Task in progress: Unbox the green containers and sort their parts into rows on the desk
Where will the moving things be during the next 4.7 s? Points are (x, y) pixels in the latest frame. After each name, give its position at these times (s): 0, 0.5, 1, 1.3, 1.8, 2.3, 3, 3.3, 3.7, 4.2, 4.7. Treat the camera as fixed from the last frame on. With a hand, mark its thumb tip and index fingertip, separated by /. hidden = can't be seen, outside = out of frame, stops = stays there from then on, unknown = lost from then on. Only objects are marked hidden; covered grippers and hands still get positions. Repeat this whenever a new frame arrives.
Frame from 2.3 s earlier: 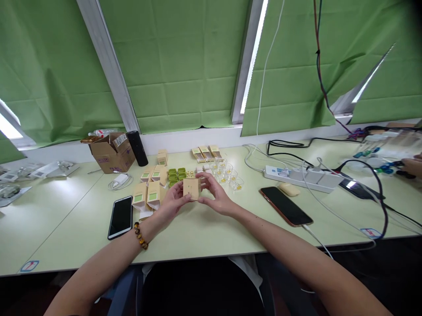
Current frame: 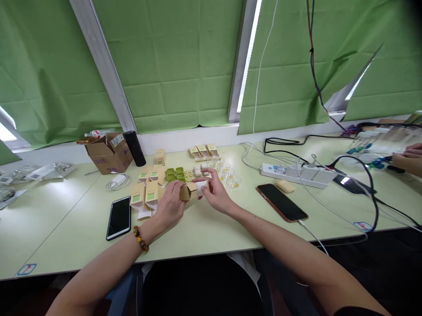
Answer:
small tan cardboard product box: (189, 191) (189, 191) (189, 191) (189, 189) (188, 189) (189, 187) (179, 178) (178, 178) (181, 182) (181, 183) (174, 178)
green container base with loop: hidden hidden hidden hidden hidden hidden (204, 180) (206, 191) (202, 199) (201, 194) (211, 194)
clear plastic container cover: hidden hidden hidden hidden hidden hidden hidden hidden hidden (190, 185) (201, 202)
pale pink roller insert: hidden hidden hidden hidden hidden hidden (199, 184) (202, 197) hidden hidden hidden
left hand: (183, 198)/(187, 185) (188, 198)/(185, 183) (186, 197)/(188, 185) (184, 197)/(188, 180) (179, 197)/(186, 177) (178, 193)/(191, 177) (169, 186)/(176, 168) (169, 186)/(177, 169) (173, 190)/(185, 173) (172, 191)/(184, 173) (171, 186)/(172, 167)
right hand: (199, 188)/(202, 173) (204, 181)/(203, 173) (203, 192)/(194, 191) (200, 192)/(191, 188) (193, 197)/(194, 196) (195, 185)/(198, 188) (206, 175)/(209, 178) (205, 182)/(208, 184) (198, 189)/(204, 191) (193, 190)/(197, 193) (210, 198)/(209, 203)

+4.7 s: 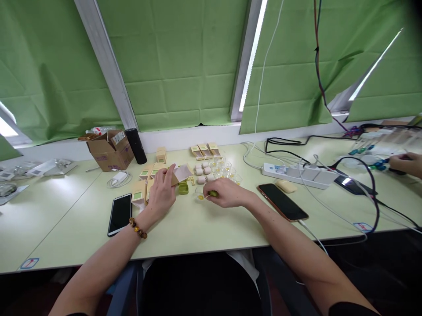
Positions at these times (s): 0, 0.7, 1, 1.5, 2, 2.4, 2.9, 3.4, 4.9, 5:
small tan cardboard product box: (175, 176) (175, 175) (176, 171) (176, 171) (175, 171) (176, 173) (185, 183) (196, 177) stops
green container base with loop: (212, 193) (203, 185) (203, 189) (205, 191) (205, 193) (204, 196) stops
left hand: (172, 184)/(173, 165) (179, 180)/(169, 164) (171, 175)/(174, 168) (171, 176)/(174, 168) (171, 177)/(175, 167) (171, 178)/(176, 166) (177, 185)/(181, 170) (184, 189)/(182, 172) (192, 199)/(186, 175) (192, 195)/(185, 175)
right hand: (211, 197)/(210, 201) (199, 180)/(202, 183) (200, 184)/(203, 188) (205, 186)/(206, 189) (207, 188)/(208, 189) (206, 190)/(206, 190) (197, 188)/(192, 178) (199, 185)/(197, 175) (196, 182)/(201, 175) (195, 184)/(201, 175)

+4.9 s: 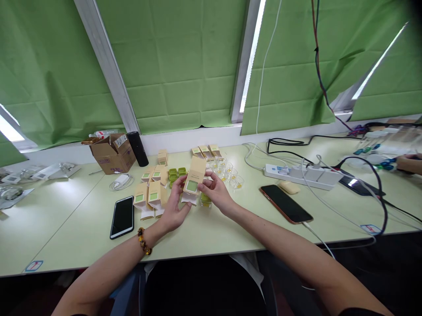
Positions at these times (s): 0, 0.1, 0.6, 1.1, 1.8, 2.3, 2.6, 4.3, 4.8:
small tan cardboard product box: (194, 177) (194, 177) (196, 178) (195, 178) (197, 182) (182, 169) (192, 184) hidden (187, 156)
left hand: (194, 202)/(187, 178) (194, 198)/(186, 178) (187, 191)/(187, 180) (190, 193)/(188, 180) (190, 190)/(190, 194) (176, 180)/(176, 182) (178, 191)/(175, 189) unknown
right hand: (198, 184)/(203, 177) (196, 186)/(202, 177) (197, 186)/(197, 177) (197, 183)/(197, 176) (199, 186)/(200, 177) (209, 173)/(205, 174) (198, 190)/(199, 183) (195, 199)/(192, 199) (194, 201)/(190, 201)

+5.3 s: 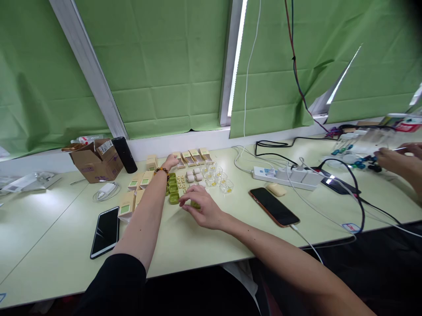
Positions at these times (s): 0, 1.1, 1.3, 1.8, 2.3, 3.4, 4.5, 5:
green container base with loop: (194, 204) (188, 195) (183, 192) (180, 195) (183, 194) (178, 199) (164, 190) (164, 189)
clear plastic container cover: hidden (188, 201) (183, 199) (180, 198) (186, 198) (181, 204) (187, 185) (206, 173)
left hand: (183, 155)/(180, 154) (176, 186)/(180, 184) (176, 188)/(178, 185) (176, 192)/(179, 189) (181, 199)/(182, 186) (178, 192)/(176, 195) (163, 184)/(162, 187) (163, 184)/(163, 188)
right hand: (184, 205)/(180, 205) (187, 206)/(186, 195) (179, 200)/(179, 191) (184, 203)/(180, 197) (178, 206)/(188, 188) (183, 205)/(182, 197) (198, 186)/(197, 179) (215, 167)/(213, 174)

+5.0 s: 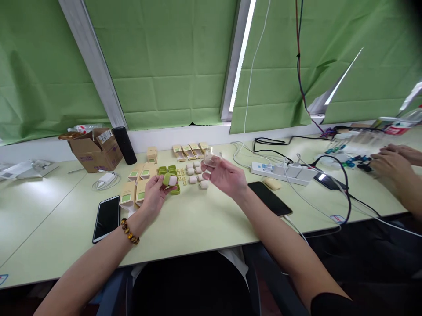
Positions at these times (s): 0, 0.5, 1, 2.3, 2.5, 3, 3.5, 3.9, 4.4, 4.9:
green container base with loop: (166, 179) (166, 179) (167, 179) (167, 180) (173, 182) (183, 180) (180, 185) (187, 183) (183, 182) hidden
clear plastic container cover: (210, 163) (220, 179) (219, 184) stops
pale pink roller insert: (173, 181) (172, 180) (173, 180) (174, 180) (179, 184) (182, 185) (186, 187) (181, 183) (179, 183) (182, 185)
left hand: (164, 174)/(164, 178) (164, 175)/(163, 179) (165, 175)/(165, 178) (165, 175)/(164, 180) (167, 178)/(166, 182) (172, 182)/(169, 175) (178, 189)/(175, 172) (175, 184)/(174, 172) (180, 188)/(182, 176) (181, 191)/(187, 178)
right hand: (219, 158)/(215, 165) (221, 176)/(219, 179) (221, 181)/(219, 184) (175, 187)/(178, 176) (172, 190)/(177, 180) (180, 189)/(182, 175) (188, 187)/(182, 178) (184, 189)/(183, 176) (183, 188)/(180, 178) (185, 185)/(178, 177)

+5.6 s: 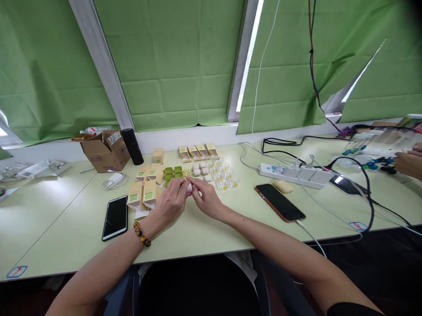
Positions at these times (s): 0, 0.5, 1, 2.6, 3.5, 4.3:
green container base with loop: hidden (191, 185) (192, 178) (182, 235) (200, 179) (201, 170)
pale pink roller insert: (189, 187) (184, 186) (168, 172) (202, 186) hidden hidden
left hand: (188, 192)/(193, 181) (184, 189)/(187, 179) (165, 170)/(169, 170) (201, 189)/(199, 186) (207, 185)/(203, 187) (189, 182)/(191, 175)
right hand: (193, 185)/(183, 178) (187, 192)/(184, 180) (193, 184)/(192, 173) (185, 249)/(175, 229) (202, 184)/(199, 174) (207, 168)/(199, 171)

